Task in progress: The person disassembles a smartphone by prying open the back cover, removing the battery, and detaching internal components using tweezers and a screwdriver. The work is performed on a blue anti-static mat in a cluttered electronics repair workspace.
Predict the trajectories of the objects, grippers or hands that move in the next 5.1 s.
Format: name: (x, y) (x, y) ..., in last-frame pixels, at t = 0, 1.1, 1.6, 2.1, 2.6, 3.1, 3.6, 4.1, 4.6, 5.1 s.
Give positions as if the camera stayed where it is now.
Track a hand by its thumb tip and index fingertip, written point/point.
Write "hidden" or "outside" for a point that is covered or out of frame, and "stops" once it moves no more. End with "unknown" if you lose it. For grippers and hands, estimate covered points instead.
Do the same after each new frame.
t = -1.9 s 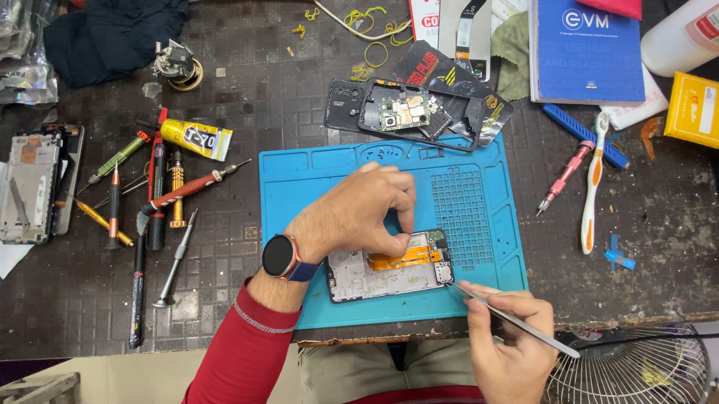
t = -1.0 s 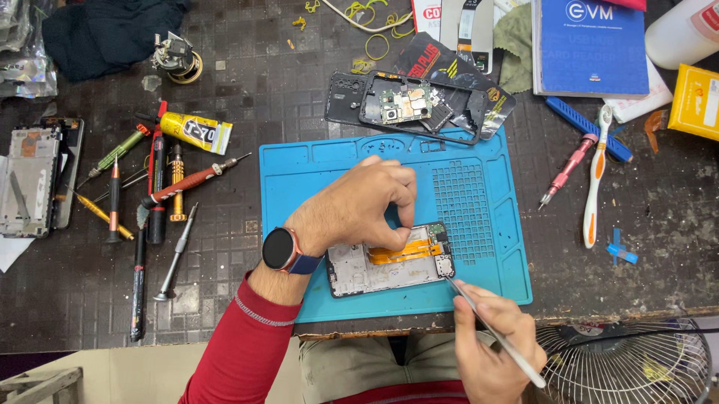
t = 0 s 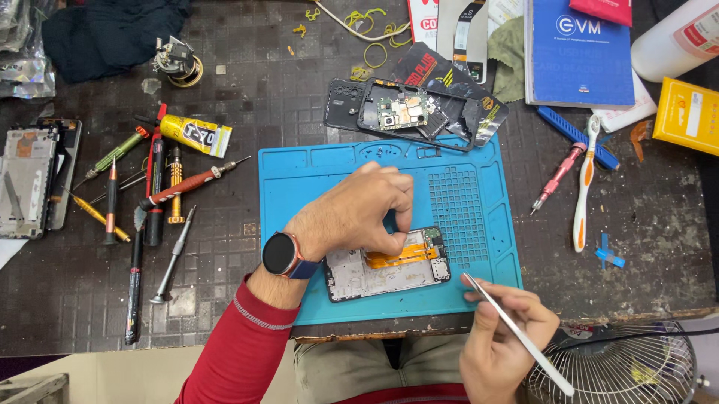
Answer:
metal tweezers: (519, 334) (507, 293) (494, 302) (459, 336) (474, 335) (486, 317) (630, 290) (650, 235) (672, 178) (672, 178)
blue pry tool: (577, 137) (577, 137) (577, 137) (577, 137) (577, 137) (577, 137) (577, 137) (577, 137) (547, 129) (575, 71)
orange and white toothbrush: (585, 183) (585, 183) (585, 183) (585, 183) (585, 183) (585, 183) (585, 183) (585, 183) (585, 183) (562, 147)
left hand: (399, 241)/(393, 235) (397, 245)/(392, 238) (396, 244)/(392, 236) (396, 244)/(392, 236) (397, 246)/(391, 234) (411, 262)/(392, 233) (415, 254)/(396, 234) (416, 246)/(402, 231) stops
right hand: (481, 300)/(509, 302) (453, 279)/(471, 279) (448, 280)/(465, 281) (442, 295)/(462, 315) (446, 289)/(468, 308) (448, 280)/(475, 298) (567, 268)/(593, 261) (627, 180)/(656, 161) (540, 141)/(552, 132) (582, 65)/(587, 72)

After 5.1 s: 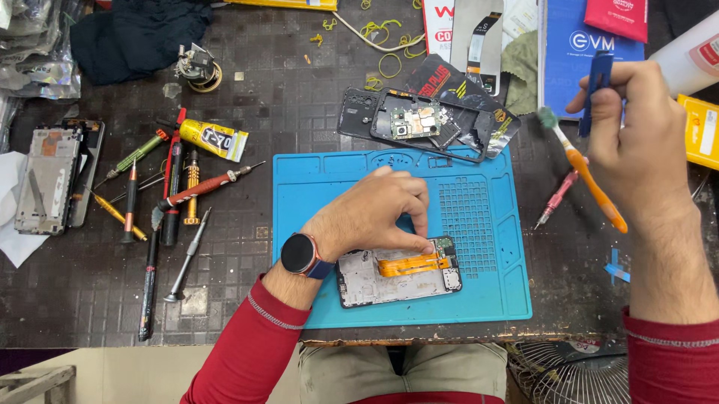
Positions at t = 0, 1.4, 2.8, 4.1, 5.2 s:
blue pry tool: (595, 92) hidden (542, 305) (526, 319) (515, 321)
orange and white toothbrush: (582, 168) (560, 173) stops
right hand: (601, 84)/(606, 91) (539, 308)/(482, 269) (503, 328)/(473, 291) (486, 320)/(466, 299) (480, 317)/(463, 300)

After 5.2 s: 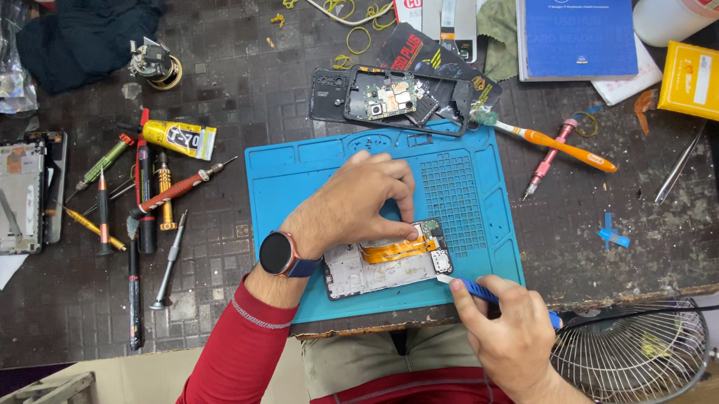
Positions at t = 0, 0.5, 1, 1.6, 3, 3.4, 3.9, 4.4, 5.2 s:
blue pry tool: (503, 302) (503, 298) (505, 298) (504, 299) (510, 283) (510, 285) (507, 289) (510, 288) (515, 264)
left hand: (413, 240)/(402, 228) (415, 239)/(403, 226) (420, 281)/(442, 235) (412, 276)/(401, 239) (411, 277)/(436, 212) (411, 278)/(438, 223) stops
right hand: (473, 298)/(453, 283) (471, 294)/(452, 278) (471, 294)/(452, 281) (472, 301)/(454, 277) (464, 295)/(446, 273) (458, 295)/(445, 273) (457, 295)/(443, 274) (464, 291)/(452, 271) (467, 272)/(448, 256)

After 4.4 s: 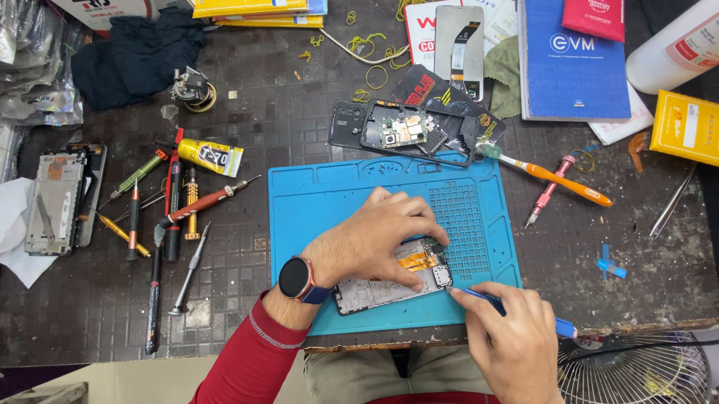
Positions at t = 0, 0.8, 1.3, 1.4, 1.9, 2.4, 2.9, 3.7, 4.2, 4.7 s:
blue pry tool: (515, 311) (519, 288) (519, 310) (513, 304) (507, 303) (507, 301) (508, 302) (516, 303) (531, 299) (533, 287)
left hand: (417, 296)/(442, 248) (418, 293)/(443, 246) (418, 294)/(444, 247) (415, 289)/(442, 243) (417, 289)/(441, 241) (415, 289)/(443, 244) (415, 289)/(443, 246) (413, 303)/(439, 236) (409, 296)/(438, 233) (406, 288)/(428, 243)
right hand: (470, 313)/(458, 292) (473, 294)/(454, 278) (473, 306)/(451, 281) (472, 304)/(452, 282) (467, 306)/(449, 281) (466, 306)/(451, 282) (467, 307)/(451, 284) (468, 304)/(456, 282) (480, 304)/(464, 280) (458, 287)/(463, 277)

